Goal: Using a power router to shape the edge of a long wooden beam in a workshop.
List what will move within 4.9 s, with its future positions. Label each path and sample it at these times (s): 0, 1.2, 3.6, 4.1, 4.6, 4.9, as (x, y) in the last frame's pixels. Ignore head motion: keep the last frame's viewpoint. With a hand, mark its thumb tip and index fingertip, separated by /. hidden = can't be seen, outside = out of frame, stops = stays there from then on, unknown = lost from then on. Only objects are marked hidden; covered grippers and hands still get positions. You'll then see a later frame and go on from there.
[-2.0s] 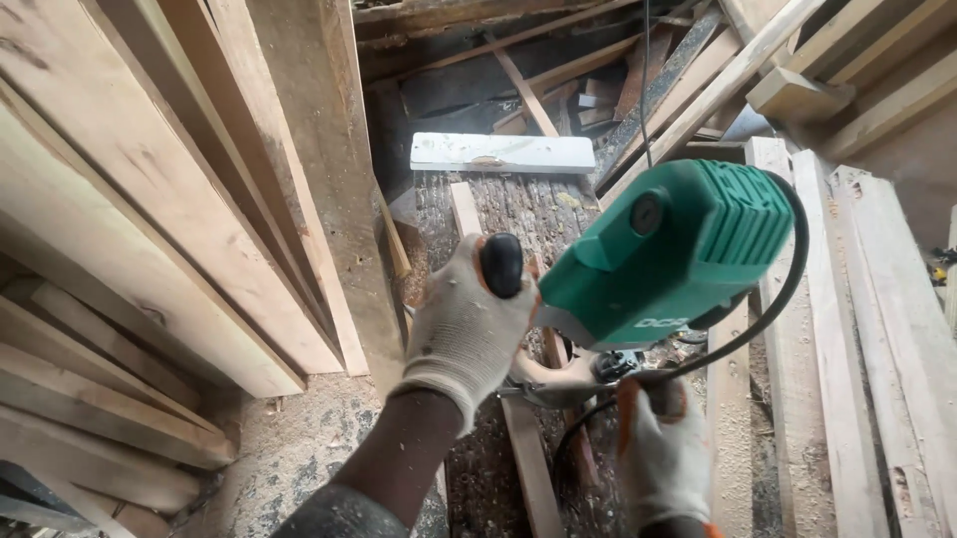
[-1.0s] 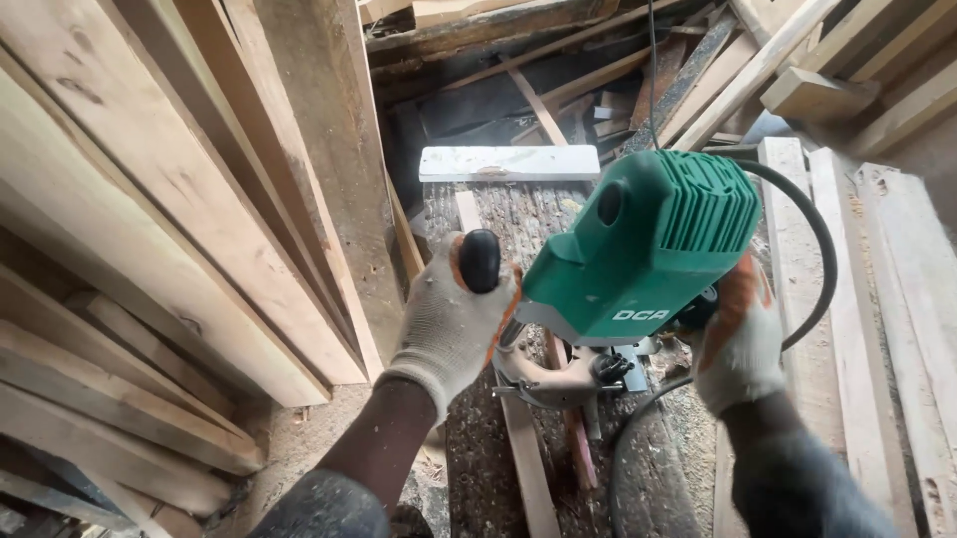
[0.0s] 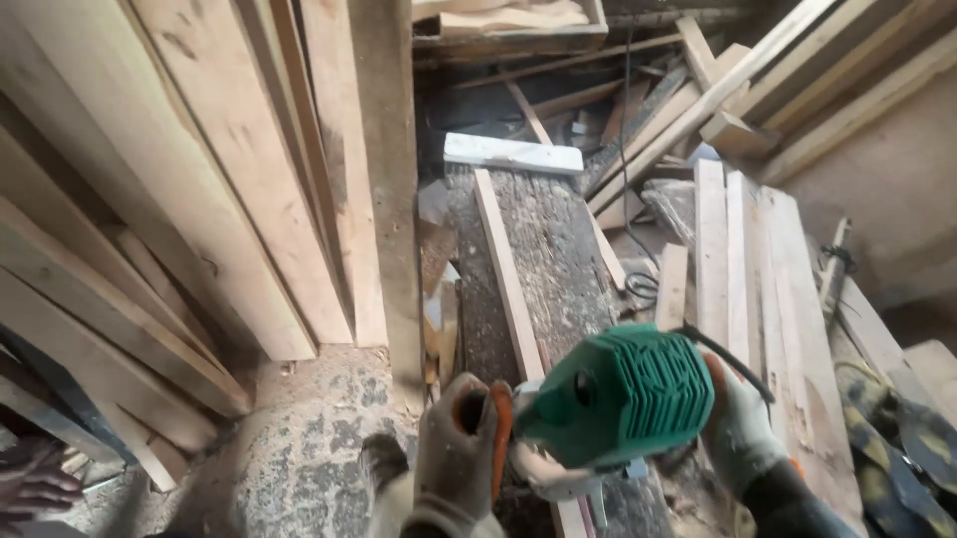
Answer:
green DCA power router: (606, 409) (619, 424) (623, 448) (642, 472) (641, 487) (635, 484)
left hand: (503, 385)/(479, 429) (490, 394)/(498, 417) (503, 421)/(508, 445) (517, 445)/(516, 502) (511, 458)/(510, 510) (512, 462)/(510, 519)
right hand: (687, 384)/(680, 360) (674, 422)/(674, 411) unknown

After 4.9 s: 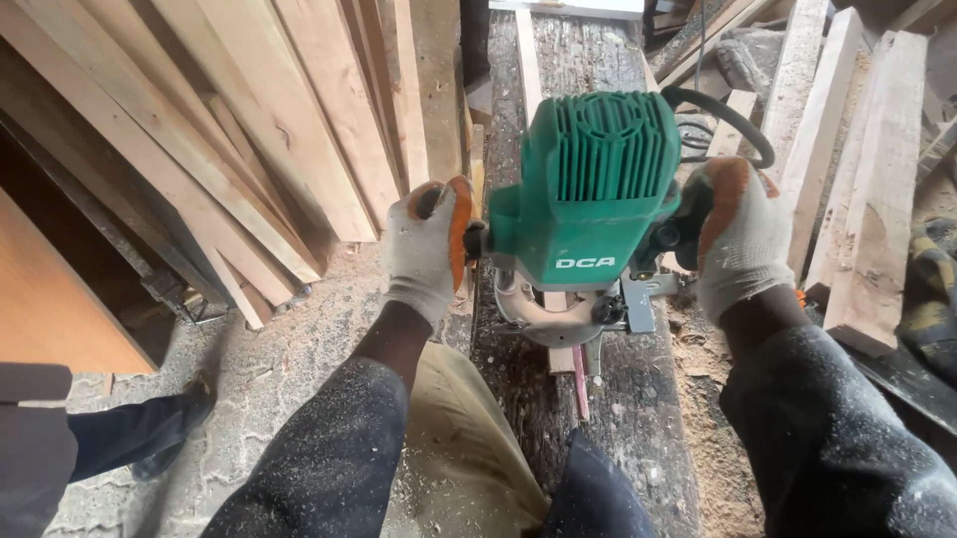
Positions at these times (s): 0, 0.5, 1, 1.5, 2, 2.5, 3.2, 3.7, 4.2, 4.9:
green DCA power router: (586, 215) (581, 228) (590, 235) (586, 234) (577, 236) (578, 236) (576, 223) (573, 213) (570, 201) (577, 198)
left hand: (462, 179)/(449, 219) (449, 206)/(470, 204) (456, 200)/(472, 200) (456, 203)/(472, 214) (455, 209)/(470, 219) (455, 211)/(469, 218) (452, 207)/(475, 216) (449, 200)/(468, 211) (448, 192)/(468, 200) (454, 182)/(462, 198)
right hand: (717, 178)/(709, 173) (706, 190)/(691, 181) (714, 199)/(704, 193) (705, 195)/(689, 186) (703, 190)/(700, 178) (687, 181)/(681, 168) (695, 183)/(673, 176) (687, 175)/(669, 172) (682, 166)/(664, 167) (697, 161)/(682, 153)

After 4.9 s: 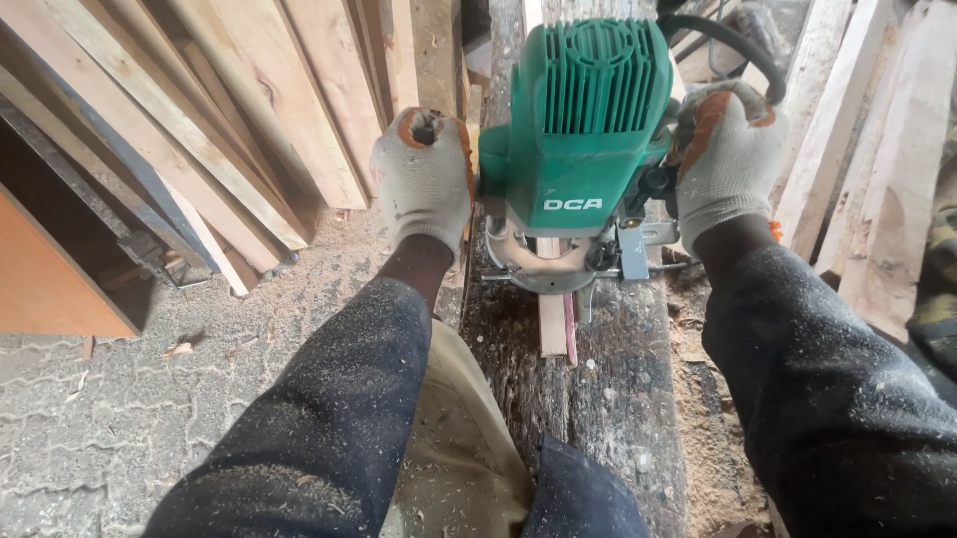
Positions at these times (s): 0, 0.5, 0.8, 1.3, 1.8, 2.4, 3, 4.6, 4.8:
green DCA power router: (577, 155) (578, 199) (578, 205) (576, 201) (575, 203) (561, 207) (564, 207) (568, 183) (566, 193)
left hand: (440, 133)/(448, 151) (433, 157)/(447, 177) (440, 169)/(455, 184) (435, 165)/(449, 186) (438, 171)/(455, 193) (432, 170)/(447, 178) (440, 183)/(455, 201) (447, 205)/(459, 214) (441, 170)/(455, 177)
right hand: (712, 119)/(696, 108) (715, 151)/(688, 138) (708, 156)/(688, 145) (706, 156)/(682, 147) (707, 155)/(684, 142) (694, 155)/(676, 149) (702, 147)/(686, 147) (681, 160)/(670, 160) (694, 141)/(690, 104)

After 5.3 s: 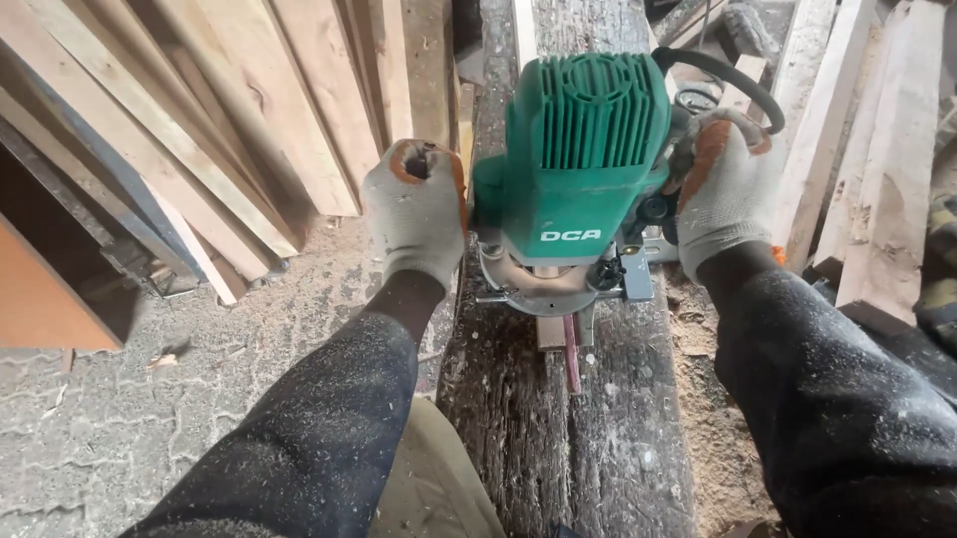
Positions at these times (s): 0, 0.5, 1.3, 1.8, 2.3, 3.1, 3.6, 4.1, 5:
green DCA power router: (574, 182) (577, 173) (573, 173) (573, 164) (581, 159) (588, 166) (582, 163) (579, 161) (580, 155)
left hand: (440, 156)/(455, 173) (430, 153)/(453, 151) (436, 154)/(453, 163) (438, 142)/(445, 154) (444, 126)/(455, 142) (449, 149)/(458, 165) (444, 146)/(451, 164) (423, 132)/(443, 150) (430, 131)/(457, 132)
right hand: (707, 142)/(691, 131) (714, 138)/(702, 130) (705, 139)/(694, 128) (703, 127)/(689, 102) (710, 113)/(706, 100) (714, 142)/(718, 137) (717, 134)/(706, 122) (709, 129)/(703, 114) (709, 128)/(697, 113)

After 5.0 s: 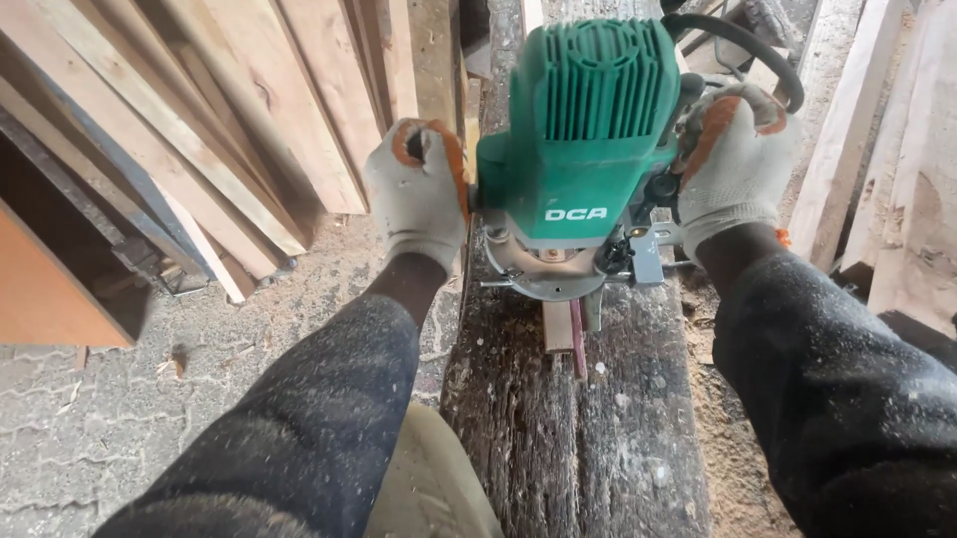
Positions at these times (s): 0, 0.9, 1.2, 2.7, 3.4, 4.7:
green DCA power router: (580, 160) (573, 155) (579, 155) (586, 147) (583, 143) (570, 130)
left hand: (423, 136)/(451, 137) (420, 136)/(446, 151) (424, 128)/(447, 126) (431, 127)/(458, 140) (426, 132)/(451, 144) (414, 126)/(429, 143)
right hand: (720, 130)/(706, 115) (716, 118)/(694, 103) (709, 119)/(703, 109) (720, 114)/(700, 88) (717, 113)/(699, 97) (715, 92)/(697, 82)

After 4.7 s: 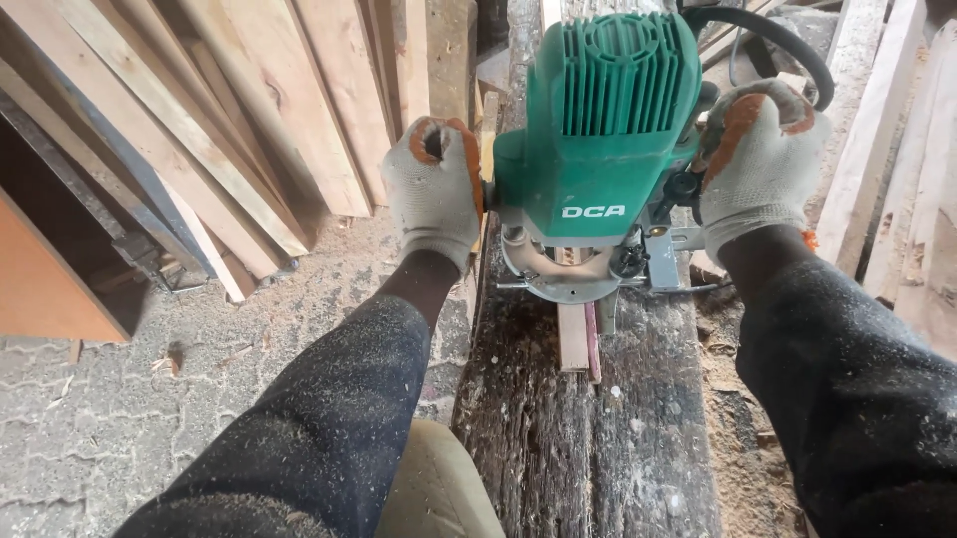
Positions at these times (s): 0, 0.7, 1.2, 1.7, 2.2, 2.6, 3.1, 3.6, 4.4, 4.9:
green DCA power router: (598, 155) (604, 155) (606, 180) (588, 187) (594, 199) (602, 211) (597, 218) (602, 206) (603, 204) (591, 210)
left hand: (443, 144)/(457, 163) (449, 133)/(473, 144) (458, 138)/(481, 150) (459, 155)/(480, 167) (439, 163)/(462, 176) (443, 168)/(466, 187) (451, 191)/(468, 210) (447, 164)/(471, 167) (447, 154)/(459, 184) (455, 167)/(463, 203)
right hand: (742, 124)/(725, 115) (746, 131)/(736, 116) (731, 147)/(725, 143) (716, 142)/(689, 149) (750, 139)/(720, 135) (754, 162)/(727, 152) (730, 186)/(726, 181) (765, 157)/(741, 134) (747, 163)/(721, 156) (734, 166)/(708, 159)

